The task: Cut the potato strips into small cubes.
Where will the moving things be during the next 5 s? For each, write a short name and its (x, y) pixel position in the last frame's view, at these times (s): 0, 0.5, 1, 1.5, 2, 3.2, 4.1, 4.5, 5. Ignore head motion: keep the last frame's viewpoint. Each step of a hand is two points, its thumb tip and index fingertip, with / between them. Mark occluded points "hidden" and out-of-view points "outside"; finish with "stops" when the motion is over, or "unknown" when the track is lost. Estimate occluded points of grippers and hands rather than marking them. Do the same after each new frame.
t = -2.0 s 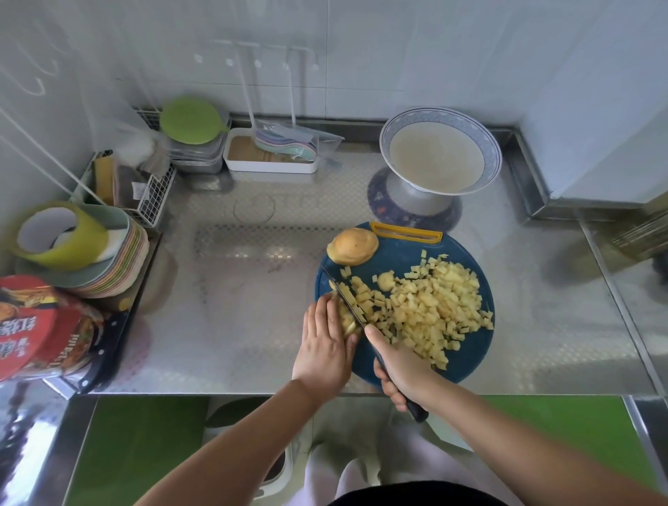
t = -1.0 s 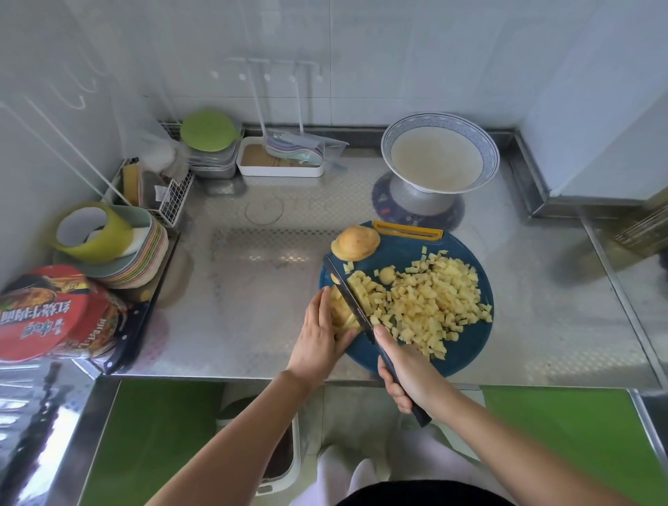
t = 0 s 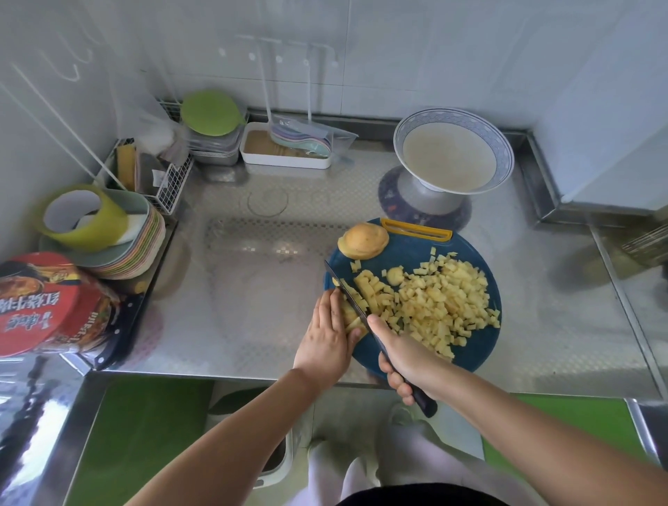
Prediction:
black kitchen knife: (373, 330) (368, 328) (397, 337) (408, 332) (395, 336) (401, 325) (386, 326) (390, 329) (393, 326)
bunch of potato strips: (350, 311) (349, 311) (352, 315) (369, 310) (365, 309) stops
left hand: (358, 320)/(332, 292) (360, 320)/(333, 288) (365, 329)/(335, 283) (386, 329)/(353, 275) (379, 314)/(344, 286) (372, 305)/(346, 299) (374, 314)/(348, 292) (384, 323)/(351, 276) (370, 318)/(349, 276)
right hand: (367, 315)/(388, 366) (364, 320)/(378, 368) (398, 323)/(414, 375) (411, 322)/(423, 377) (393, 327)/(418, 378) (395, 305)/(422, 354) (385, 317)/(405, 363) (383, 314)/(407, 361) (391, 317)/(412, 365)

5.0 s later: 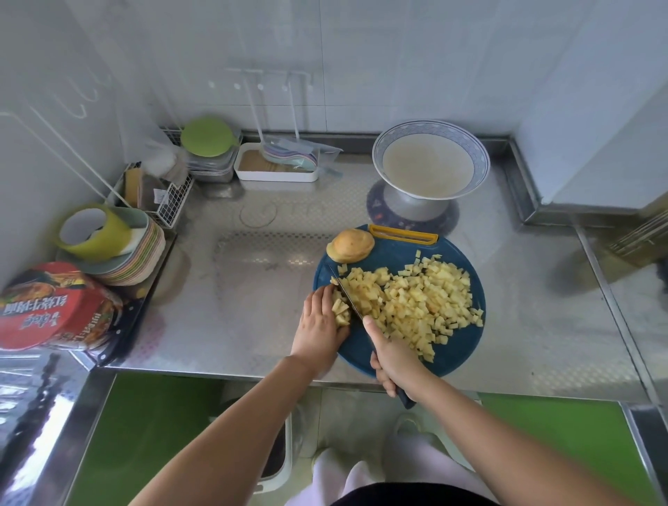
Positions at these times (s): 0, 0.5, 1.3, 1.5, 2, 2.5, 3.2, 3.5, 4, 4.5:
black kitchen knife: (363, 326) (361, 323) (363, 320) (354, 305) (370, 323) (370, 320) (357, 327) (359, 325) (367, 326) (368, 322)
left hand: (347, 319)/(326, 280) (353, 317)/(329, 283) (354, 311)/(328, 279) (354, 311)/(328, 280) (355, 316)/(332, 281) (349, 323)/(321, 280) (332, 295)/(320, 293) (331, 297)/(321, 296) (352, 311)/(329, 294) (347, 308)/(341, 294)
right hand: (362, 317)/(380, 362) (356, 311)/(375, 356) (356, 307)/(377, 351) (351, 293)/(366, 341) (366, 310)/(384, 355) (371, 313)/(390, 364) (358, 316)/(378, 366) (360, 314)/(377, 363) (366, 315)/(385, 364) (369, 311)/(386, 361)

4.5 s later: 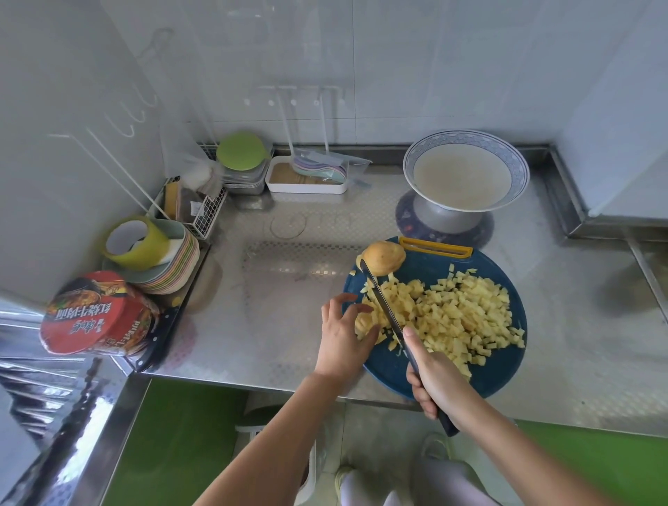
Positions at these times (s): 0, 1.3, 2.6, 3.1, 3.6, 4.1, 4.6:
black kitchen knife: (401, 339) (387, 344) (375, 334) (388, 331) (386, 344) stops
left hand: (378, 323)/(371, 308) (361, 310)/(355, 316) (359, 314)/(354, 316) (340, 312)/(343, 310) (352, 315)/(346, 317) stops
right hand: (401, 328)/(420, 382) (385, 337)/(402, 390) (376, 327)/(385, 375) (388, 317)/(404, 370) (386, 329)/(402, 383) (381, 333)/(396, 387) (381, 332)/(396, 382)

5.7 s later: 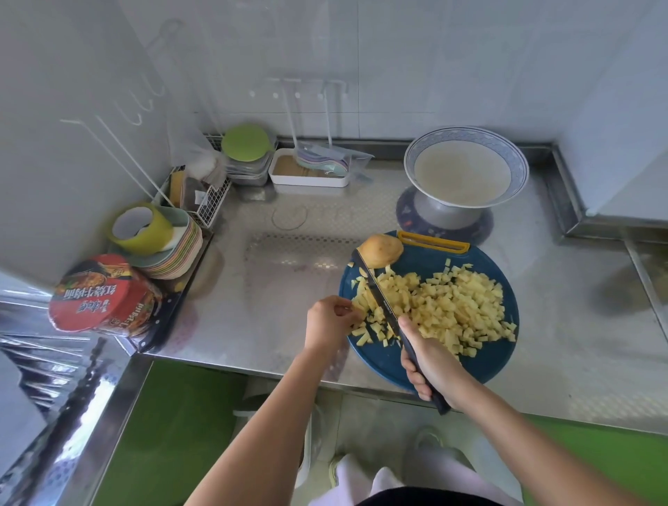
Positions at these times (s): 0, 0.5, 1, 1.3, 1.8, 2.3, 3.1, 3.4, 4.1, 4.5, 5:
black kitchen knife: (395, 323) (381, 335) (375, 347) (372, 347) (372, 345) (375, 331) (401, 313) (398, 321) (398, 319) (377, 331) (360, 322)
bunch of potato strips: (361, 317) (355, 324) (354, 322) (350, 318) (351, 318) (350, 312) (350, 312) (346, 307) (344, 298) stops
single short potato strip: hidden hidden hidden hidden (332, 341) (332, 341) (349, 325) stops
left hand: (361, 313)/(353, 306) (363, 342)/(347, 322) (348, 332)/(345, 322) (345, 322)/(343, 320) (347, 324)/(342, 323) (327, 316)/(327, 311) (340, 329)/(336, 327) (342, 314)/(333, 313) (341, 301)/(341, 296) (350, 305)/(346, 301) (345, 299)/(342, 308)
right hand: (396, 317)/(413, 369) (381, 324)/(398, 377) (375, 335)/(391, 388) (374, 337)/(390, 388) (375, 342)/(382, 386) (376, 318)/(393, 368) (402, 303)/(418, 354) (399, 309)/(416, 361) (400, 312)/(417, 365) (380, 322)/(392, 374) (363, 314)/(367, 362)

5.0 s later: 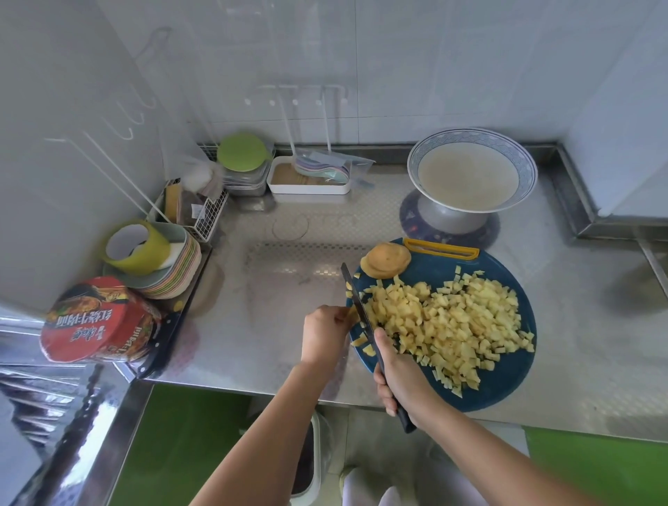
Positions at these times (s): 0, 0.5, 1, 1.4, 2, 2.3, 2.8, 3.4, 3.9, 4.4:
black kitchen knife: (372, 338) (375, 339) (367, 346) (354, 346) (355, 348) (370, 348) (371, 341) (437, 332) (467, 315) (484, 304)
left hand: (353, 313)/(350, 322) (351, 315)/(352, 310) (346, 313)/(340, 323) (339, 310)/(337, 317) (338, 310)/(338, 316) (342, 311)/(340, 316) (349, 317)/(348, 325) (408, 277)/(400, 247) (421, 275)/(397, 248) (425, 306)/(480, 268)
right hand: (374, 329)/(381, 381) (378, 329)/(383, 384) (369, 334)/(371, 390) (353, 336)/(349, 388) (354, 348)/(351, 392) (374, 343)/(378, 387) (375, 328)/(373, 378) (438, 312)/(443, 371) (466, 294)/(474, 354) (470, 312)/(499, 316)

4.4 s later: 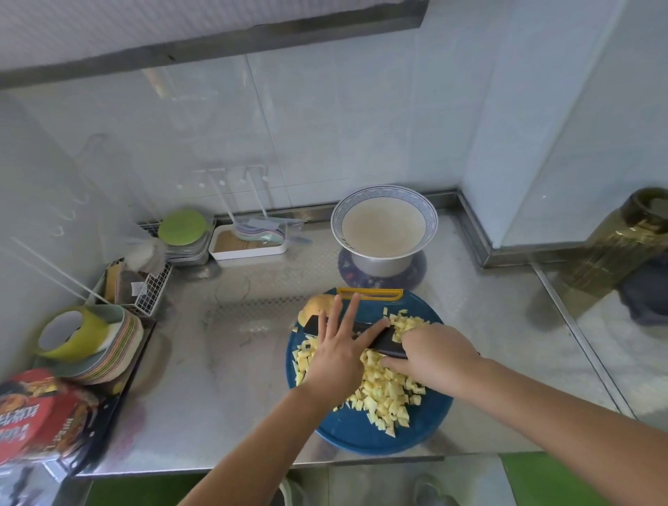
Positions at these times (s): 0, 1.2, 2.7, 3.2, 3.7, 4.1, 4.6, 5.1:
black kitchen knife: (391, 344) (397, 310) (346, 420) (342, 397) (342, 399) (357, 382) (351, 412) (365, 397)
peeled potato chunk: (317, 310) (317, 310) (269, 336) (259, 380) (292, 405) (313, 407) (302, 425) (307, 427)
pile of diced potato: (381, 376) (381, 376) (381, 376) (381, 376) (381, 376) (392, 350) (387, 352) (392, 349)
left hand: (348, 352)/(386, 311) (370, 362)/(364, 324) (286, 321)/(262, 326) (271, 360)/(249, 370) (310, 395)/(289, 385) (331, 422)/(315, 388) (317, 442)/(314, 410) (319, 446)/(314, 414)
right hand: (378, 354)/(407, 353) (392, 290)/(406, 332) (340, 412)/(371, 456) (342, 388)/(362, 437) (343, 389)/(364, 434) (356, 365)/(377, 409) (348, 397)/(373, 444) (362, 385)/(380, 431)

